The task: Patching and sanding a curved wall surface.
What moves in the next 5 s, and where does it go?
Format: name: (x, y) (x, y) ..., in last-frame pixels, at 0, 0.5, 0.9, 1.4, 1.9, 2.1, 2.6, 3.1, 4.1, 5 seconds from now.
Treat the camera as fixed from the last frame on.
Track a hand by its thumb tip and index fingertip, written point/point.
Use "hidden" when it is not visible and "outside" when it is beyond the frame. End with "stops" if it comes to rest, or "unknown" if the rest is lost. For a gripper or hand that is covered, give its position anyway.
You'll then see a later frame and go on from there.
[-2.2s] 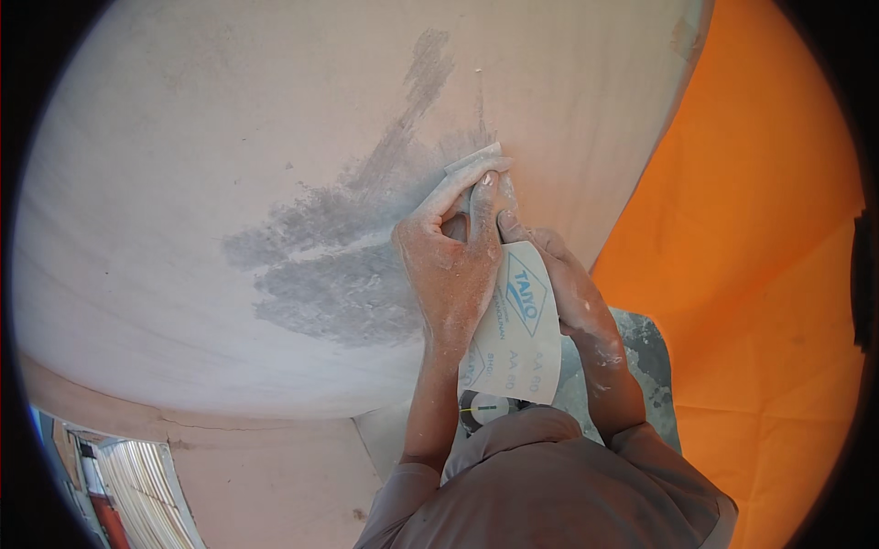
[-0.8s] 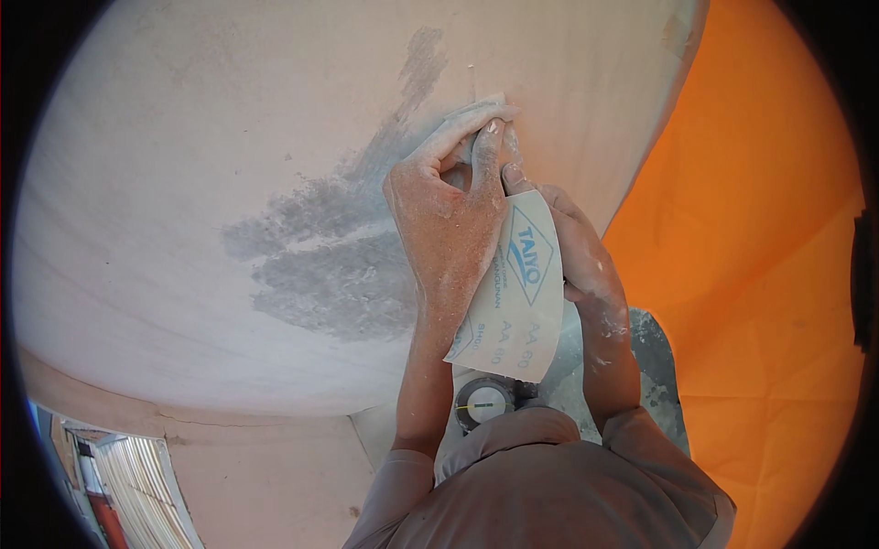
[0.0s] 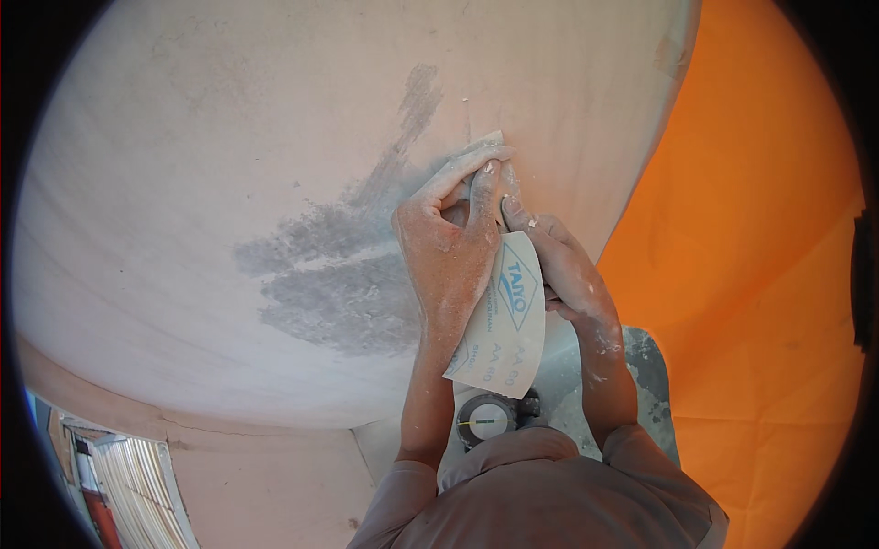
sheet of sandpaper: (504, 320) (515, 295) (514, 300) (514, 316) (519, 285) (509, 322) (520, 295) (506, 293) (489, 370) (491, 371)
metal putty knife: (485, 176) (485, 142) (492, 158) (491, 186) (492, 146) (487, 194) (493, 147) (468, 146) (471, 266) (476, 272)
left hand: (493, 160)/(490, 141) (492, 139)/(492, 122) (498, 156)/(500, 139) (503, 165)/(501, 145) (502, 139)/(508, 126) (495, 174)/(500, 160) (500, 140)/(505, 127) (477, 153)/(482, 134) (470, 258)/(477, 245) (472, 266)/(479, 255)
right hand: (511, 192)/(502, 250) (514, 174)/(500, 235) (524, 187)/(486, 238) (523, 194)/(489, 243) (525, 168)/(490, 223) (516, 203)/(485, 252) (523, 175)/(491, 227) (505, 180)/(463, 230) (488, 278)/(462, 320) (486, 288)/(478, 333)

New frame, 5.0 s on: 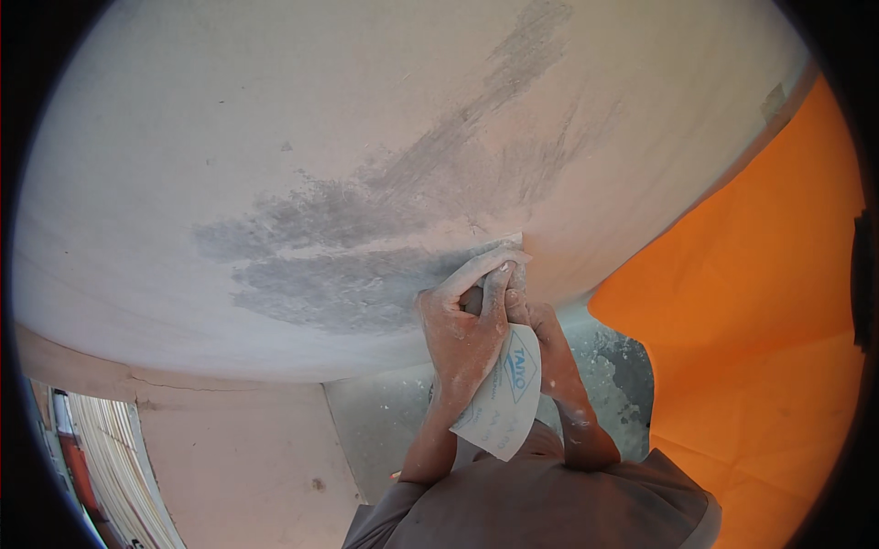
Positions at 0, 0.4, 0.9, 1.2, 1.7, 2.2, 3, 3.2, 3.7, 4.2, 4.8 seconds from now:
sheet of sandpaper: (504, 395) (509, 394) (507, 401) (500, 396) (507, 397) (512, 394) (510, 392) (510, 396) (525, 391) (508, 395) (502, 400)
metal putty knife: (503, 274) (501, 283) (501, 288) (496, 283) (499, 284) (502, 281) (507, 276) (507, 283) (507, 283) (503, 285) (499, 295)
left hand: (501, 269)/(512, 258) (501, 277)/(512, 263) (502, 277)/(511, 266) (498, 276)/(509, 266) (499, 274)/(508, 260) (505, 273)/(514, 262) (505, 271)/(516, 257) (503, 274)/(514, 262) (510, 274)/(514, 263) (497, 275)/(508, 261) (500, 292)/(510, 274)
right hand: (512, 296)/(490, 340) (513, 299)/(487, 341) (514, 302)/(481, 346) (511, 297)/(480, 344) (509, 296)/(475, 340) (510, 295)/(490, 337) (511, 292)/(491, 334) (511, 298)/(501, 334) (519, 302)/(515, 322) (506, 297)/(483, 334) (505, 309)/(487, 347)

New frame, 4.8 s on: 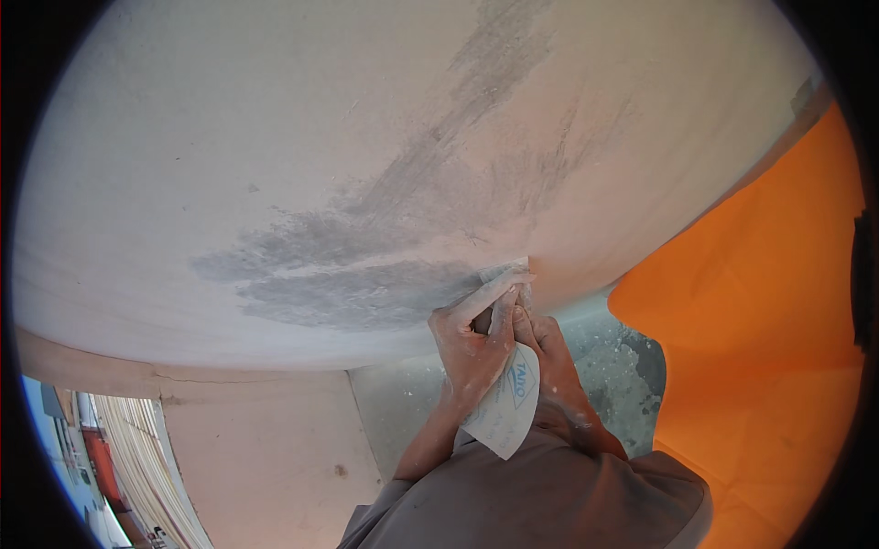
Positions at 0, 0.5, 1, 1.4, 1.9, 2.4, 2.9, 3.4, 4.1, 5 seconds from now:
sheet of sandpaper: (508, 402) (506, 398) (510, 392) (509, 399) (504, 400) (484, 402) (454, 451) (457, 471) (555, 358) (532, 171)
metal putty knife: (510, 294) (507, 279) (506, 270) (505, 275) (496, 288) (479, 294) (531, 302) (459, 381) (311, 358) (382, 379)
left hand: (509, 292)/(519, 274) (504, 276)/(512, 256) (501, 270)/(512, 251) (505, 268)/(515, 250) (500, 281)/(507, 266) (488, 299)/(494, 283) (454, 359)/(460, 338) (487, 412)/(479, 400) (336, 373)/(347, 378) (387, 398)/(394, 402)
right hand: (515, 308)/(498, 345) (509, 293)/(490, 333) (508, 289)/(487, 332) (511, 290)/(488, 333) (507, 300)/(490, 336) (492, 308)/(482, 337) (524, 333)/(524, 325) (459, 403)/(467, 379) (568, 345)/(584, 328) (513, 184)/(559, 107)

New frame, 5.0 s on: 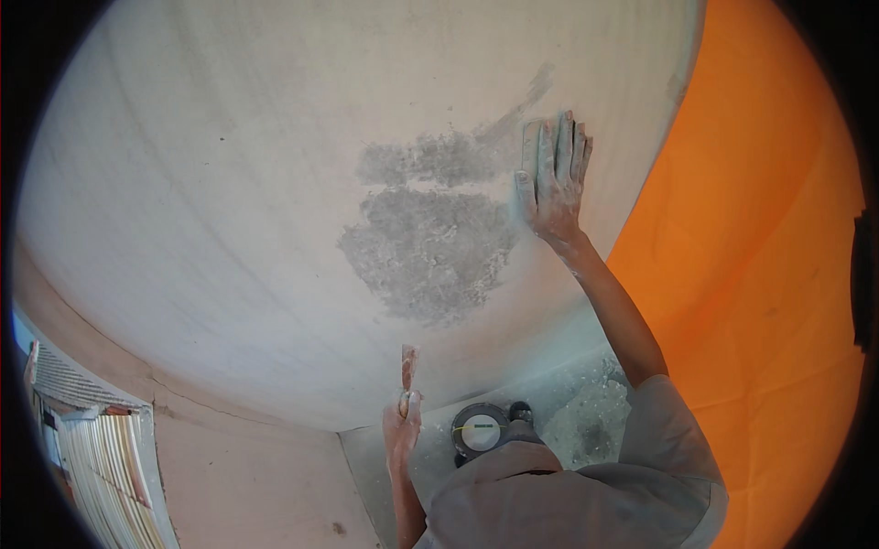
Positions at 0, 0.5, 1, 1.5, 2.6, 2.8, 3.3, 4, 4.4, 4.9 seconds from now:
sheet of sandpaper: (541, 154) (495, 236) (491, 267) (471, 245) (428, 266) (437, 141) (444, 139) (491, 218) (468, 281) (612, 112)
metal putty knife: (408, 379) (402, 398) (403, 399) (412, 407) (407, 424) (405, 430) (404, 417) (419, 406) (404, 419) (408, 414)
left hand: (415, 395)/(419, 404) (410, 413)/(413, 419) (410, 411)/(409, 421) (418, 421)/(417, 429) (417, 440)/(407, 446) (415, 445)/(405, 450) (414, 432)/(405, 443) (429, 422)/(419, 431) (417, 438)/(408, 439) (421, 433)/(409, 438)
right hand: (532, 163)/(552, 120) (497, 234)/(486, 203) (479, 271)/(466, 246) (472, 252)/(458, 227) (439, 259)/(414, 240) (439, 180)/(424, 146) (452, 176)/(429, 139) (472, 247)/(477, 206) (465, 309)/(454, 277) (584, 105)/(625, 84)

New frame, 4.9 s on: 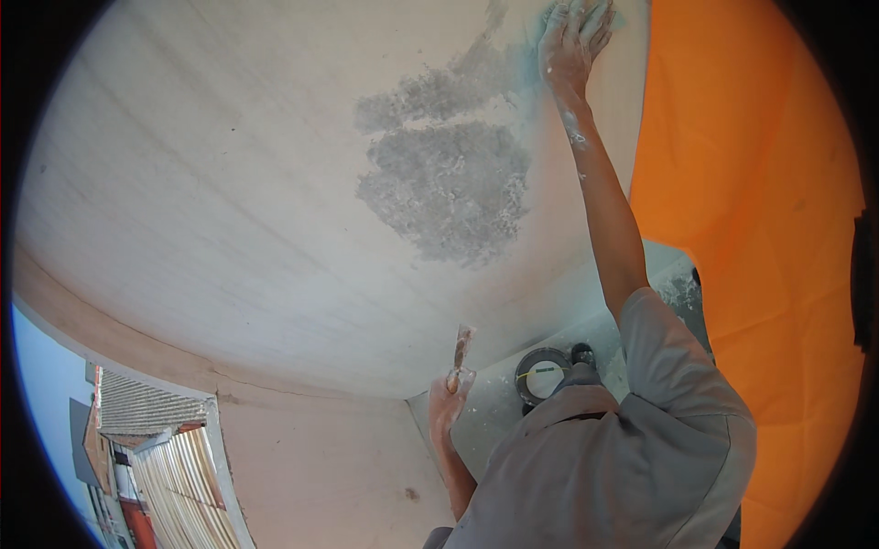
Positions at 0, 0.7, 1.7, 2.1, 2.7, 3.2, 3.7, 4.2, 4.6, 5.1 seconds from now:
sheet of sandpaper: (577, 21) (480, 167) (502, 390) (520, 345) (528, 317) (523, 273) (532, 240) (533, 239) (533, 234) (531, 229)
metal putty knife: (459, 358) (450, 359) (444, 336) (479, 266) (518, 175) (505, 178) (500, 178) (504, 182) (502, 175) (495, 174)
left hand: (473, 375)/(463, 383) (465, 372)/(457, 377) (460, 343)/(465, 346) (491, 278)/(496, 296) (531, 256)/(506, 249) (499, 205)/(481, 195) (495, 176)/(498, 181) stops
right hand: (548, 21)/outside (486, 201)/(473, 157) (486, 378)/(481, 376) (506, 260)/(493, 256) (525, 180)/(518, 199) (510, 180)/(510, 202) (506, 185)/(514, 218) (510, 182)/(511, 218) (511, 178)/(519, 218) (502, 179)/(514, 216)

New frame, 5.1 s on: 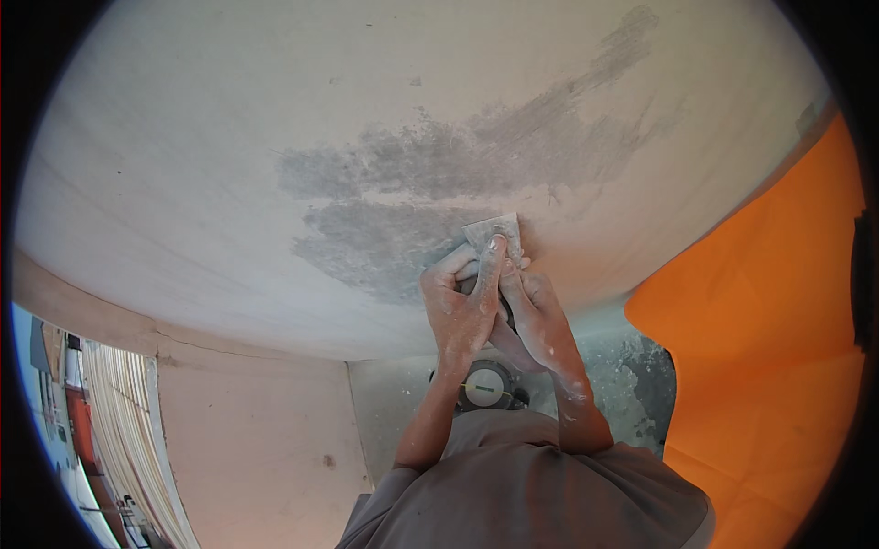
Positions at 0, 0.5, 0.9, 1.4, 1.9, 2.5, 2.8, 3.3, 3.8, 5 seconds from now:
metal putty knife: (497, 251) (490, 252) (504, 263) (509, 268) (512, 260) (507, 266) (510, 271) stops
left hand: (497, 250)/(507, 259) (489, 243)/(500, 251) (505, 259)/(511, 270) (509, 262)/(511, 277) (515, 255)/(516, 267) (509, 263)/(510, 273) (511, 268)/(511, 279) (518, 258)/(512, 277) (512, 261)/(515, 268) (512, 258)/(516, 269)
right hand: (502, 266)/(498, 312) (500, 262)/(488, 297) (512, 275)/(491, 307) (518, 277)/(485, 299) (525, 274)/(491, 303) (513, 278)/(491, 311) (515, 283)/(488, 309) (517, 276)/(491, 305) (518, 278)/(491, 308) (524, 274)/(499, 293)

